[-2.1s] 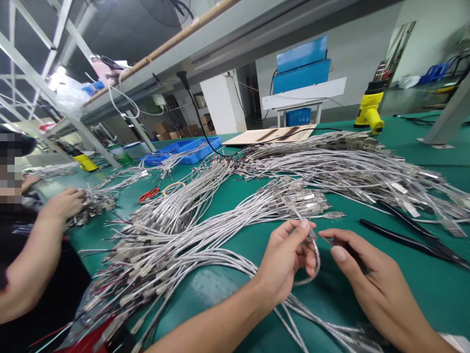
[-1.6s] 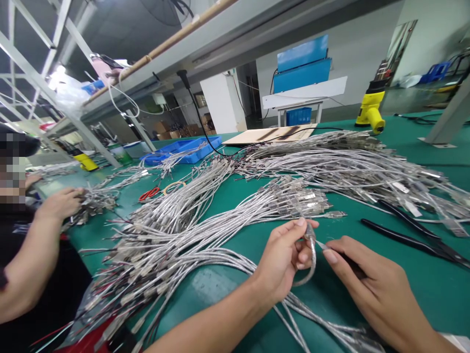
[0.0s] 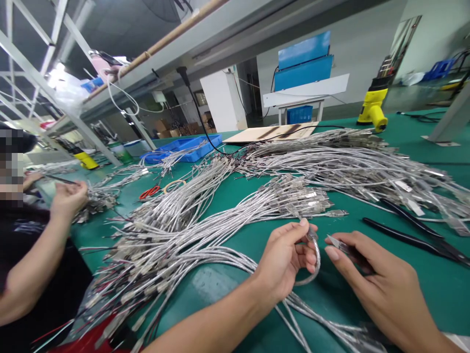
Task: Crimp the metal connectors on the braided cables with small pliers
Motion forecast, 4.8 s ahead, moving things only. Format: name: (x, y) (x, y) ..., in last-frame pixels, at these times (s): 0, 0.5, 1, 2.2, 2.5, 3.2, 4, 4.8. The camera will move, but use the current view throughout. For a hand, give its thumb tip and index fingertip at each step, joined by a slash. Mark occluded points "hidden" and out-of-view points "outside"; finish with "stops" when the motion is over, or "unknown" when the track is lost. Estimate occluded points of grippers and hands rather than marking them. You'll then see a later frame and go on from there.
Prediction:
silver braided cable: (318, 265) (325, 269) (323, 268) (324, 265) (327, 269) (325, 269) (314, 268) (317, 271)
small dark metal hand tool: (350, 254) (351, 256) (350, 257) (360, 258) (355, 254) (348, 259) (346, 254) (352, 265)
left hand: (313, 218)/(322, 229) (324, 225)/(322, 236) (320, 221)/(319, 233) (311, 223)/(318, 228) (325, 226)/(316, 231) (329, 226)/(323, 229) (315, 215)/(316, 232) (316, 217)/(321, 236)
right hand: (331, 250)/(328, 246) (332, 250)/(322, 249) (331, 249)/(320, 245) (334, 246)/(336, 263) (332, 243)/(328, 248) (326, 253)/(320, 257) (341, 251)/(327, 255) (327, 251)/(342, 278)

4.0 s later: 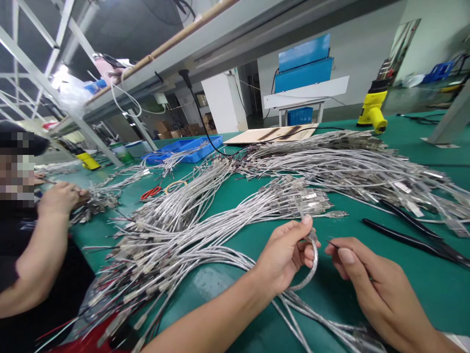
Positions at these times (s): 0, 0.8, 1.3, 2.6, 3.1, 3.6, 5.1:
silver braided cable: (314, 268) (317, 270) (317, 271) (317, 270) (318, 271) (317, 271) (323, 273)
small dark metal hand tool: (345, 254) (351, 265) (350, 265) (351, 267) (348, 264) (346, 261) (346, 259)
left hand: (314, 215)/(316, 232) (316, 217)/(321, 237) (315, 220)/(319, 241) (316, 217)/(319, 236) (320, 220)/(318, 237) (319, 221)/(319, 238) (324, 225)/(312, 241)
right hand: (341, 251)/(327, 255) (327, 251)/(341, 278) (325, 251)/(339, 277) (327, 255)/(323, 261) (326, 256)/(324, 260) (326, 256)/(325, 261) (331, 254)/(321, 253)

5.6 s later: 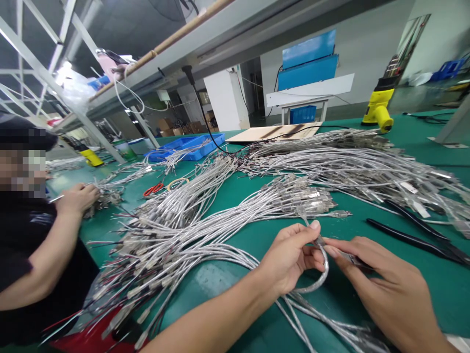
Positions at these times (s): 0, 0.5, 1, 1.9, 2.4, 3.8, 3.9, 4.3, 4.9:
silver braided cable: (325, 272) (330, 274) (325, 272) (327, 275) (327, 273) (327, 269) (327, 269) (327, 269) (318, 265)
small dark metal hand tool: (350, 258) (353, 254) (352, 256) (355, 259) (355, 262) (361, 261) (360, 263) (360, 262) (352, 232)
left hand: (324, 220)/(315, 238) (329, 224)/(319, 241) (324, 220)/(315, 236) (329, 223)/(314, 236) (327, 222)/(315, 237) (320, 223)/(319, 238) (318, 223)/(319, 239) (318, 224)/(320, 239) (310, 219)/(323, 229)
right hand: (334, 252)/(323, 247) (336, 246)/(327, 247) (333, 250)/(320, 238) (332, 251)/(319, 247) (329, 252)/(321, 248) (331, 247)/(322, 239) (332, 248)/(321, 239) (334, 248)/(324, 241) (347, 234)/(337, 236)

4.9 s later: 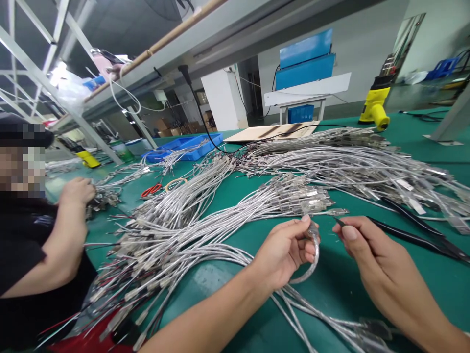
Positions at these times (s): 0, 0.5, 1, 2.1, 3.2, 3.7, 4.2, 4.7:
small dark metal hand tool: (348, 229) (354, 255) (352, 255) (349, 256) (351, 255) (350, 257) (355, 253) (348, 253)
right hand: (343, 232)/(334, 234) (327, 242)/(330, 260) (326, 244)/(324, 258) (326, 244)/(325, 261) (327, 243)/(323, 255) (326, 244)/(323, 257) (331, 243)/(323, 247) (328, 249)/(325, 253)

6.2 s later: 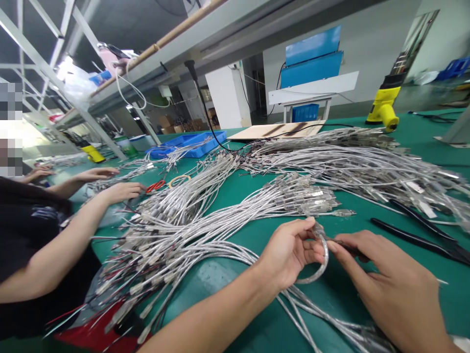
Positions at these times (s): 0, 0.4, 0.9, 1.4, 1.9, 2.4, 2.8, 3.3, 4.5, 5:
small dark metal hand tool: (350, 250) (357, 247) (354, 257) (351, 252) (354, 257) (352, 252) (360, 255) (360, 258) (360, 259) (363, 255)
right hand: (334, 245)/(335, 248) (340, 243)/(340, 243) (334, 250)/(330, 249) (335, 246)/(335, 246) (334, 250)/(330, 249) (335, 247)/(334, 247) (338, 245)/(330, 252) (336, 245)/(330, 252) (331, 245)/(323, 252) (337, 245)/(333, 256)

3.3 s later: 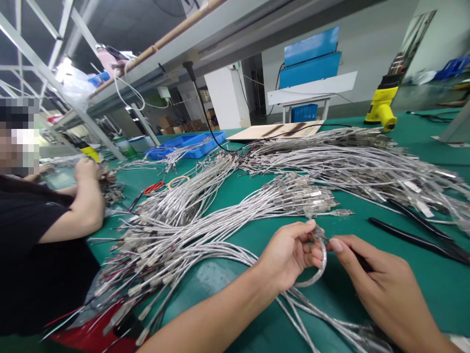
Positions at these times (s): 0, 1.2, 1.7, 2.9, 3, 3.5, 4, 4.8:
small dark metal hand tool: (358, 258) (358, 259) (361, 255) (357, 258) (357, 258) (356, 259) (362, 254) (348, 249)

